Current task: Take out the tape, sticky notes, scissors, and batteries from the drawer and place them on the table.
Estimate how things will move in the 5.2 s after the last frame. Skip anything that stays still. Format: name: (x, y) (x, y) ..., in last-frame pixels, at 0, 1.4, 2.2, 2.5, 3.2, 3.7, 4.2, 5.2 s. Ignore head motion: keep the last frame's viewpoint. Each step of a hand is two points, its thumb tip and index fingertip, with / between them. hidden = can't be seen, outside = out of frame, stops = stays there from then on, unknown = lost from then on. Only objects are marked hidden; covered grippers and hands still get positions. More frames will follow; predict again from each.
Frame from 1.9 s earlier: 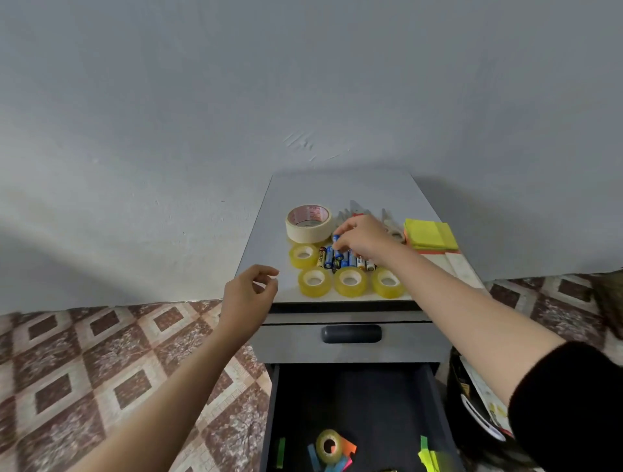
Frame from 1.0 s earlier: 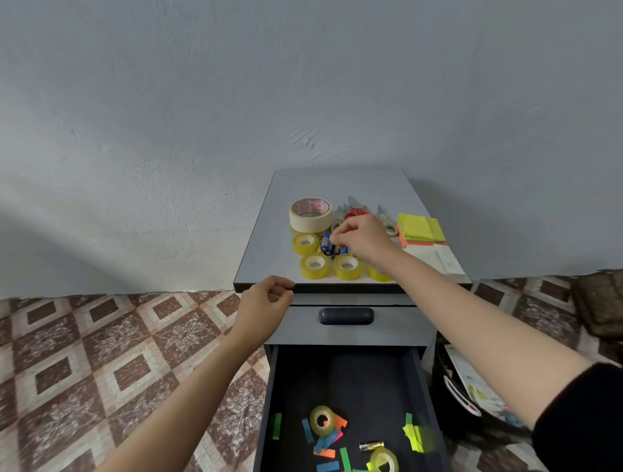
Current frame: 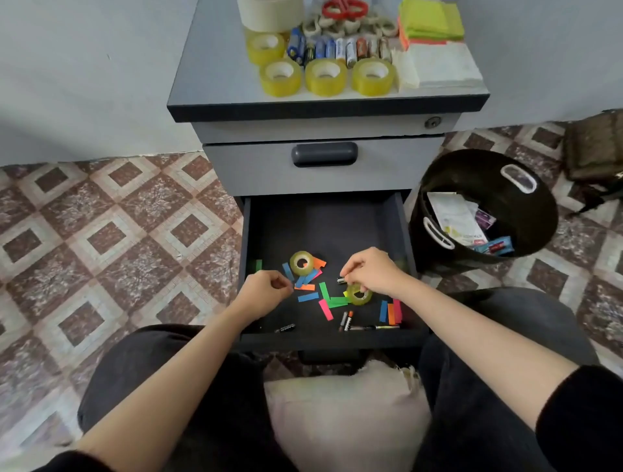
black and orange battery: (285, 328) (285, 328) (287, 332) (296, 320) (312, 235) (294, 107) (298, 31) (315, 43)
white and gold battery: (386, 327) (371, 311) (354, 304) (353, 302) (332, 240) (341, 96) (328, 20) (327, 46)
left hand: (290, 285)/(291, 288) (258, 258)/(272, 254) (282, 331)/(286, 331) (294, 324)/(300, 322) (311, 237)/(315, 224) (297, 103)/(296, 91) (299, 29)/(298, 16) (301, 37)/(307, 35)
right hand: (349, 277)/(343, 278) (372, 308)/(378, 314) (363, 308)/(361, 313) (360, 305)/(359, 309) (331, 244)/(325, 230) (337, 104)/(338, 85) (318, 20)/(323, 11) (331, 24)/(332, 25)

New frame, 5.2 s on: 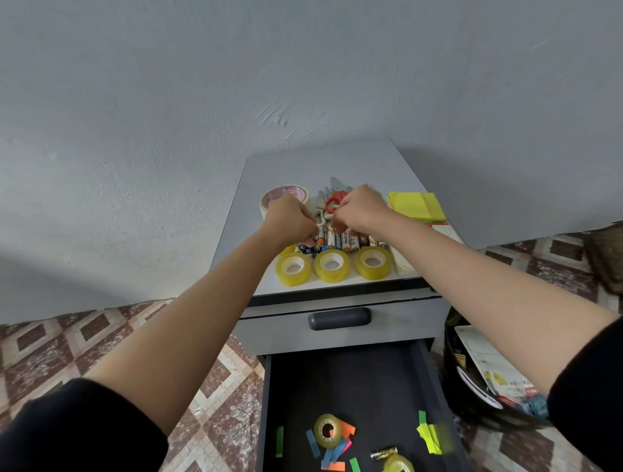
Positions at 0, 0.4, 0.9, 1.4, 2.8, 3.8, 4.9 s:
white and gold battery: (384, 453) (384, 453) (384, 453) (384, 453) (382, 416) (380, 417) (388, 260)
black and orange battery: outside outside outside outside outside outside (345, 272)
left hand: (309, 233)/(314, 232) (318, 263)/(320, 261) (316, 427)/(321, 434) (321, 462)/(325, 465) outside outside (347, 271)/(343, 252)
right hand: (333, 220)/(334, 218) (339, 249)/(341, 256) (358, 428)/(356, 435) (382, 436)/(377, 438) (381, 422)/(383, 420) (381, 420)/(380, 419) (382, 256)/(384, 243)

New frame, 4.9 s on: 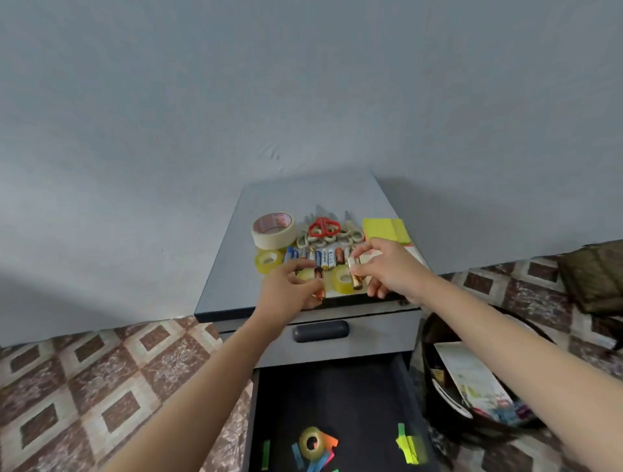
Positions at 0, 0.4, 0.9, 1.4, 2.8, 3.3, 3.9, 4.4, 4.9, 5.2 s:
white and gold battery: (354, 272) (336, 242) (333, 251) (336, 250) hidden hidden hidden (337, 254) stops
black and orange battery: (319, 283) (324, 251) (323, 255) (326, 252) hidden hidden hidden (320, 254) stops
black and orange battery: outside outside outside outside outside outside outside outside (327, 466) (325, 376)
orange-tipped battery: outside outside outside outside outside outside outside outside (356, 439) (349, 363)
left hand: (321, 282)/(319, 267) (331, 240)/(325, 235) (331, 244)/(323, 242) (317, 248)/(318, 250) outside outside outside outside outside (328, 383)/(330, 382)
right hand: (350, 269)/(352, 259) (333, 241)/(337, 235) (329, 242)/(327, 241) (347, 246)/(341, 250) outside outside outside outside (356, 437)/(356, 440) (346, 362)/(347, 361)

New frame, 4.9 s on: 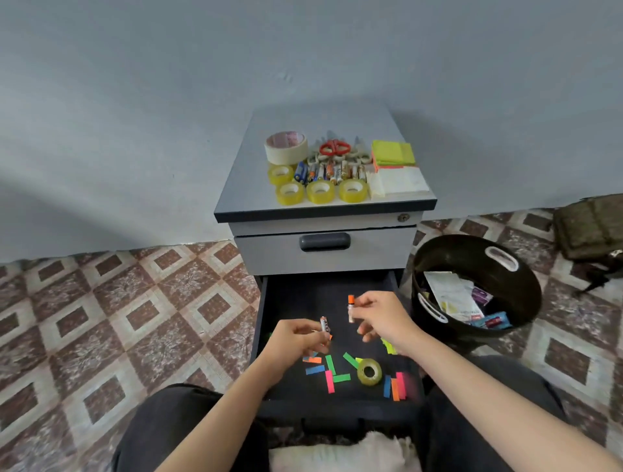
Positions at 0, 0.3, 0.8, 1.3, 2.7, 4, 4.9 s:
black and orange battery: (325, 327) (329, 258) (326, 159) (322, 162) (305, 170) stops
orange-tipped battery: (350, 308) (350, 247) (355, 156) (336, 162) (337, 165) hidden hidden
left hand: (328, 337)/(329, 337) (331, 267)/(333, 266) (322, 161)/(321, 146) (321, 156)/(321, 146) (303, 158)/(304, 153) (294, 340)/(295, 344) (316, 343)/(308, 322)
right hand: (350, 313)/(350, 313) (347, 251)/(348, 250) (350, 160)/(353, 153) (336, 156)/(339, 155) (339, 155)/(339, 156) (350, 355)/(358, 343) (351, 365)/(365, 342)

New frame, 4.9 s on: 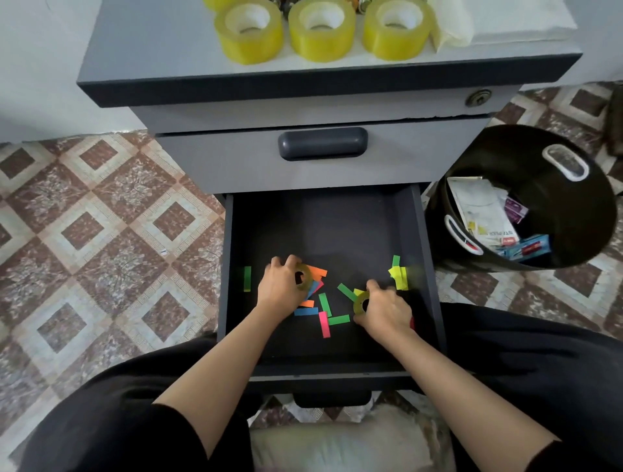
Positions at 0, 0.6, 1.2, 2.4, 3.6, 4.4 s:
yellowish clear tape roll: (300, 277) (283, 276) (218, 135) (182, 12) stops
yellowish clear tape roll: (365, 305) (370, 280) (416, 179) outside outside outside
left hand: (307, 285)/(296, 256) (298, 290)/(279, 247) (248, 153)/(198, 107) (205, 56)/outside (200, 144)/(151, 76) (265, 314)/(262, 304)
right hand: (353, 312)/(369, 281) (354, 294)/(374, 261) (385, 199)/(410, 143) (340, 12)/outside (379, 53)/(369, 72) (352, 293)/(347, 300)

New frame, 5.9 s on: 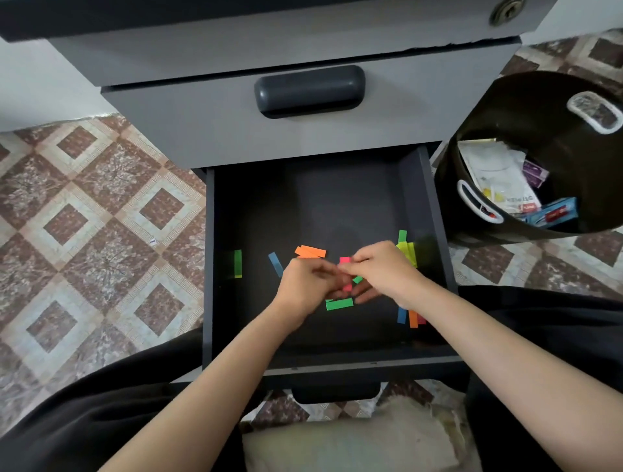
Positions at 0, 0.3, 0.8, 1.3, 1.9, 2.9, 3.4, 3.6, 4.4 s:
pink sticky note strip: (346, 273) (363, 253) (364, 255) (363, 257) (361, 259) (346, 251) (317, 254) (311, 260) (316, 259)
pink sticky note strip: (316, 269) (316, 269) (316, 269) (308, 268) (316, 279) (346, 261) (320, 265) (314, 270) (318, 270)
orange sticky note strip: (309, 254) (309, 254) (278, 250) stops
left hand: (346, 277)/(350, 277) (311, 270)/(314, 250) (302, 280)/(304, 245) (308, 270)/(298, 267) (305, 275)/(306, 269) (345, 262)/(347, 262) (320, 261)/(319, 264) (313, 266)/(314, 268) (317, 266)/(317, 269)
right hand: (338, 266)/(342, 271) (354, 246)/(354, 248) (366, 257)/(356, 256) (363, 259)/(352, 258) (360, 258)/(349, 259) (351, 254)/(348, 250) (396, 274)/(402, 275) (403, 288)/(409, 283) (399, 305)/(401, 299)

